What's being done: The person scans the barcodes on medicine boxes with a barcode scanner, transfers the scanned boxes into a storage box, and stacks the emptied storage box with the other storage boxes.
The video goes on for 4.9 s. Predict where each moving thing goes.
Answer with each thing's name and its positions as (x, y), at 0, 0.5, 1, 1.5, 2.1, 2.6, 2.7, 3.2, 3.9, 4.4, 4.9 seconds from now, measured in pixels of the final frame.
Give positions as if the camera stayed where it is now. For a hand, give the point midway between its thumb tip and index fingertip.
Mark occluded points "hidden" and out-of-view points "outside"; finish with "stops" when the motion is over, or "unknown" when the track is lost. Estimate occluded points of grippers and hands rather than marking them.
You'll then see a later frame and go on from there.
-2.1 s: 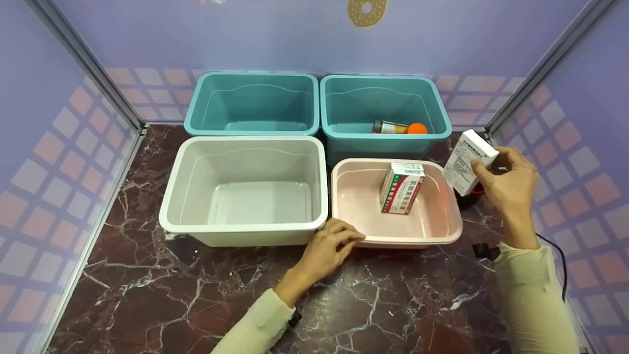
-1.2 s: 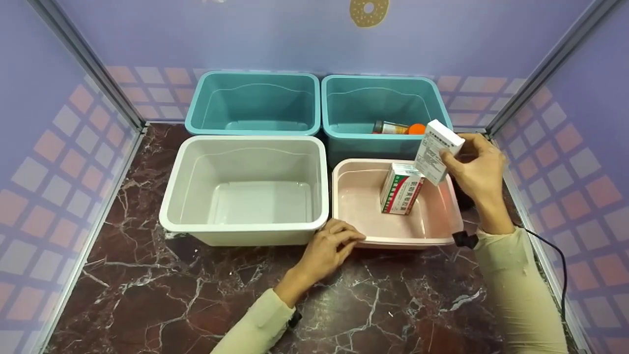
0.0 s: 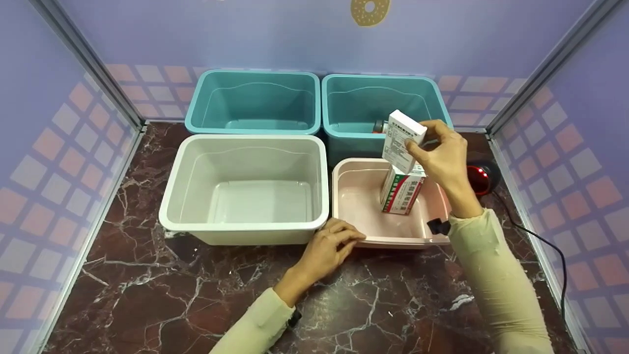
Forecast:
white medicine box with black text: (403, 142) (389, 139) (373, 134) (359, 128) (347, 120) (336, 113) (334, 110) (318, 105) (304, 103) (297, 107) (293, 122)
right hand: (407, 132) (394, 130) (378, 125) (365, 119) (352, 111) (339, 102) (337, 101) (323, 96) (309, 96) (302, 102) (301, 110)

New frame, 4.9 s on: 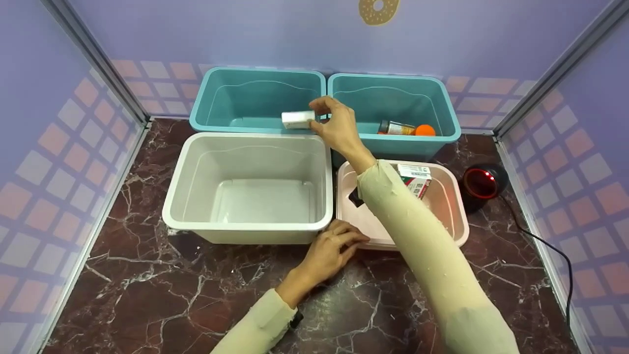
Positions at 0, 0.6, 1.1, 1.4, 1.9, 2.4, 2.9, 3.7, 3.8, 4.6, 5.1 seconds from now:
right hand: (306, 110) (317, 114) (331, 120) (339, 124) (351, 129) (363, 136) (377, 145) (404, 161) (408, 162) (427, 175) (425, 178)

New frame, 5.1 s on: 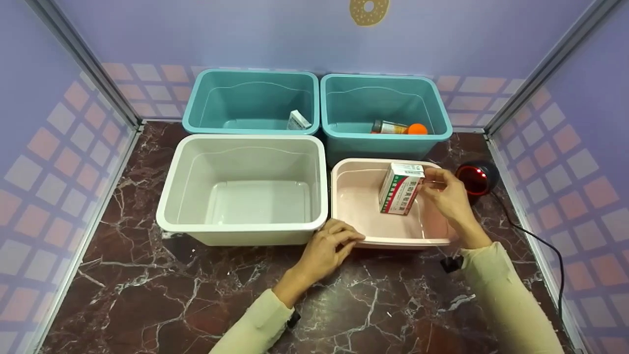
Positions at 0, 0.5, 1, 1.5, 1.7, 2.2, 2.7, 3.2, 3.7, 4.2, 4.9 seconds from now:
red, green and white medicine box: (400, 194) (400, 195) (399, 198) (399, 200) (398, 199) (401, 198) (408, 197) (422, 191) (437, 187) (458, 186) (483, 191)
right hand: (418, 176) (414, 178) (409, 188) (408, 192) (407, 192) (409, 191) (413, 187) (429, 181) (445, 176) (467, 174) (494, 178)

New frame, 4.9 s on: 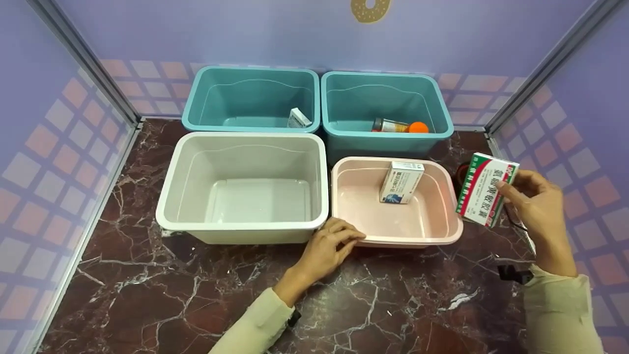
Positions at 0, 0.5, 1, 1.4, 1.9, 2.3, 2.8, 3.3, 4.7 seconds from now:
red, green and white medicine box: (486, 190) (492, 197) (484, 204) (476, 210) (470, 215) (468, 218) (467, 219) (467, 216) (473, 208)
right hand: (496, 177) (500, 182) (489, 189) (479, 195) (473, 199) (470, 201) (468, 201) (467, 199) (477, 194)

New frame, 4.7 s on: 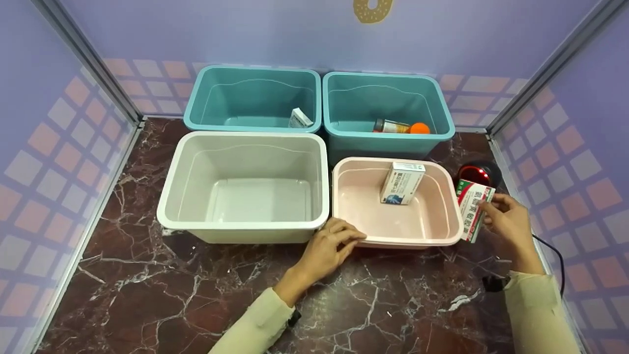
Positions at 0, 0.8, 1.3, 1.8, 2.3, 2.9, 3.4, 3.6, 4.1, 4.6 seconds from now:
red, green and white medicine box: (474, 209) (492, 193) (490, 182) (466, 173) (441, 164) (419, 156) (399, 148) (393, 146) (378, 137) (369, 134)
right hand: (478, 196) (501, 179) (499, 168) (476, 159) (450, 149) (427, 141) (407, 135) (400, 132) (386, 123) (375, 121)

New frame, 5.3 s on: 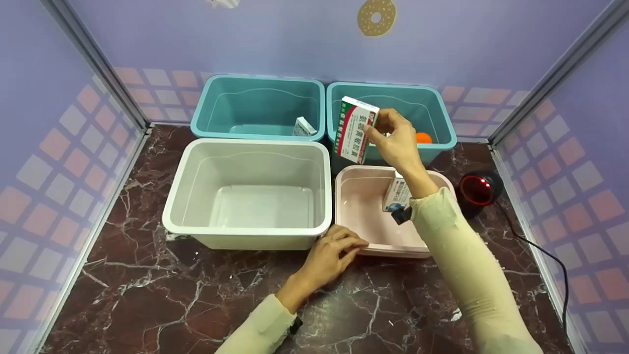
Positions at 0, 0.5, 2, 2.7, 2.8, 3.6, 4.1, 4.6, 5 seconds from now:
red, green and white medicine box: (356, 130) (346, 122) (315, 107) (304, 113) (301, 114) (297, 129) stops
right hand: (362, 120) (355, 113) (324, 101) (311, 105) (310, 106) (305, 118) (313, 122) (325, 129) (335, 134)

